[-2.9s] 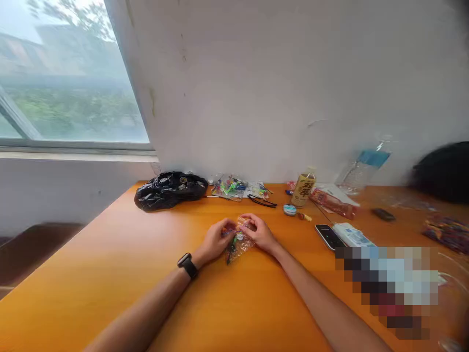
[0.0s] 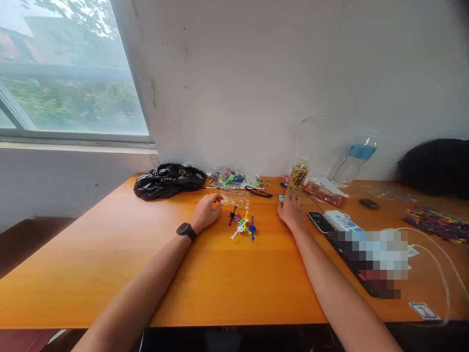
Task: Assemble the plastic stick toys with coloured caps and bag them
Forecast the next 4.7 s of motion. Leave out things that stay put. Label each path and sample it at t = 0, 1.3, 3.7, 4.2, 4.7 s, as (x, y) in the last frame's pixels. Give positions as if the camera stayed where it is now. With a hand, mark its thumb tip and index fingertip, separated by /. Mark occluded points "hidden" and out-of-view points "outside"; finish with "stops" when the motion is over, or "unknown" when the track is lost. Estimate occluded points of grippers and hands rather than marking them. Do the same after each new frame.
light blue earbud case: (282, 198) (252, 213) (258, 222) (258, 224) (259, 216)
left hand: (220, 204)/(223, 202) (258, 225)/(252, 207) (267, 235)/(257, 213) (266, 235)/(257, 214) (266, 230)/(256, 212)
right hand: (281, 201)/(285, 196) (258, 215)/(259, 217) unknown

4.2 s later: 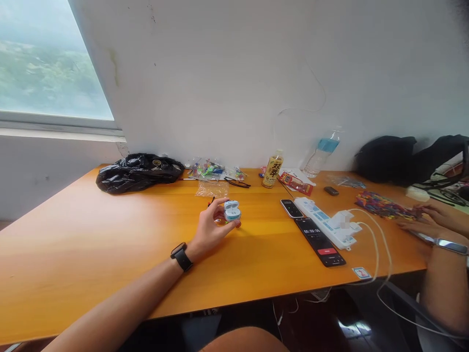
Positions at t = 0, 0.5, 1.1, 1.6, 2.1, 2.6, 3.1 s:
light blue earbud case: (232, 211) (231, 204) (228, 210) (230, 210) (260, 190) (265, 188) (265, 188)
black plastic stick: (212, 200) (212, 200) (212, 200) (212, 200) (212, 200) (210, 202) (202, 206)
left hand: (240, 222)/(232, 202) (239, 217)/(231, 201) (237, 221)/(232, 202) (239, 217)/(234, 203) (204, 201)/(207, 192) (209, 204)/(214, 204) (208, 213)/(208, 208)

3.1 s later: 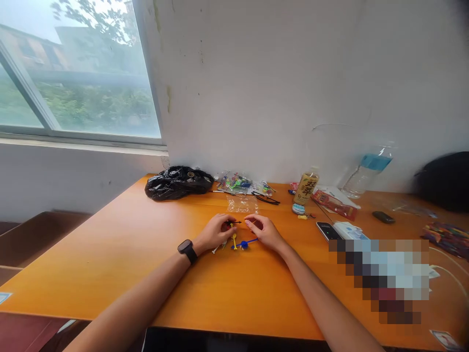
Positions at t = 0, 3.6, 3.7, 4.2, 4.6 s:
black plastic stick: (234, 222) (234, 227) (233, 226) (216, 206) (208, 207)
black round cap: hidden (230, 228) (229, 226) (214, 206) (206, 204)
left hand: (238, 229)/(237, 223) (228, 227)/(232, 222) (227, 225)/(231, 220) (213, 201)/(211, 197) (211, 200)/(211, 199)

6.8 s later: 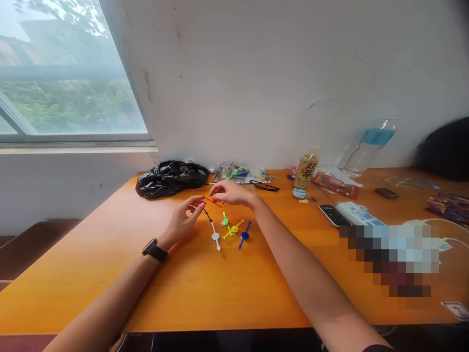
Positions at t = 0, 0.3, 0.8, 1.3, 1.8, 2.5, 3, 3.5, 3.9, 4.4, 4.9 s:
red plastic stick: (213, 201) (202, 195) (202, 195) (205, 204) (207, 209) (212, 216) stops
green plastic stick: (226, 224) (226, 224) (226, 224) (226, 224) (226, 224) (230, 224) (199, 203) (192, 193) (195, 193) (214, 204) (213, 217)
red round cap: (215, 201) (198, 195) (195, 197) (198, 204) (194, 214) stops
green round cap: (225, 222) (225, 222) (225, 222) (225, 222) (227, 222) (230, 223) (198, 203) (190, 196) (193, 197) (191, 218) (190, 218)
left hand: (204, 205)/(206, 199) (198, 198)/(201, 194) (198, 200)/(192, 196) (202, 204)/(199, 203) (198, 217)/(194, 215) (199, 214)/(201, 213) (204, 208)/(204, 195) (191, 193)/(198, 197) (196, 197)/(198, 196) (196, 223)/(192, 220) (194, 222)/(191, 212)
right hand: (216, 200)/(211, 199) (198, 198)/(202, 193) (195, 196)/(200, 196) (198, 200)/(199, 199) (207, 214)/(206, 210) (227, 227)/(228, 218) (200, 198)/(201, 198) (191, 198)/(194, 197) (194, 200)/(198, 197) (213, 207)/(215, 207) (217, 208)/(214, 208)

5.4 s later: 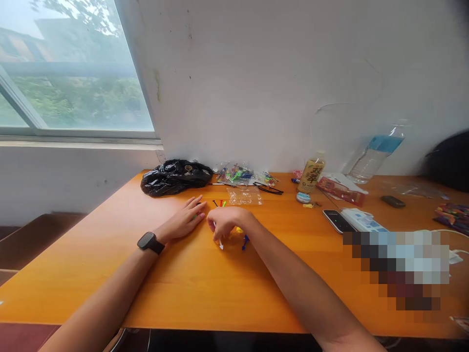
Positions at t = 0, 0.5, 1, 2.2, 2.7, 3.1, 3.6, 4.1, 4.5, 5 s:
white plastic stick: (218, 236) (207, 200) (212, 196) (214, 204) stops
yellow plastic stick: (239, 230) (239, 230) (239, 230) (239, 230) (240, 229) (236, 219) (214, 202) stops
blue plastic stick: (245, 240) (245, 240) (245, 240) (245, 240) (245, 240) (245, 240) (245, 240) (245, 240) (248, 239) (215, 201)
white round cap: (212, 219) (206, 200) (208, 201) hidden (205, 207) stops
yellow round cap: (239, 230) (239, 230) (239, 230) (239, 230) (240, 230) (235, 218) (212, 203) (208, 214) (206, 208) (206, 208)
blue round cap: (247, 238) (247, 238) (247, 238) (247, 238) (247, 238) (247, 238) (247, 238) (247, 238) (247, 237) (211, 202)
left hand: (204, 213)/(208, 203) (209, 205)/(210, 200) (211, 208)/(214, 205) (209, 208)/(209, 209) (209, 210)/(210, 205) (207, 205)/(209, 194) (212, 207)/(212, 205) (211, 218)/(211, 215) (208, 215)/(209, 204) (212, 210)/(211, 201)
right hand: (218, 246)/(217, 233) (207, 202)/(207, 199) (209, 203)/(213, 193) (236, 202)/(232, 197) (237, 232)/(237, 226) (232, 224)/(232, 218) (209, 205)/(211, 202) (221, 208)/(219, 206) (255, 248)/(247, 234) (213, 205)/(212, 203)

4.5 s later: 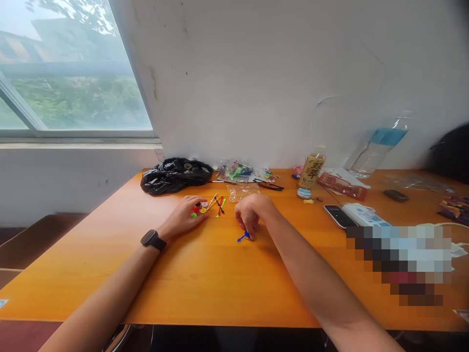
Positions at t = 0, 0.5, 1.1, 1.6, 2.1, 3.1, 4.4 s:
small clear plastic bag: (243, 193) (243, 193) (243, 193) (243, 193) (243, 193) (239, 191) (210, 169)
black plastic stick: (220, 206) hidden hidden hidden (210, 213) hidden (214, 208)
green plastic stick: (221, 207) hidden hidden hidden (215, 218) hidden (215, 212)
blue plastic stick: (245, 235) (211, 198) (218, 201) (213, 208) (208, 216) (213, 210) (213, 210)
blue round cap: (247, 234) (210, 199) (207, 217) (203, 211) stops
left hand: (207, 213)/(208, 202) (212, 208)/(210, 199) (205, 219)/(209, 216) (209, 218)/(212, 204) (208, 213)/(212, 205) (217, 207)/(217, 197) (206, 196)/(206, 188)
right hand: (255, 244)/(247, 231) (212, 203)/(212, 201) (215, 203)/(217, 203) (212, 206)/(213, 208) (210, 209)/(208, 209) (256, 202)/(245, 191) (219, 174)/(224, 173)

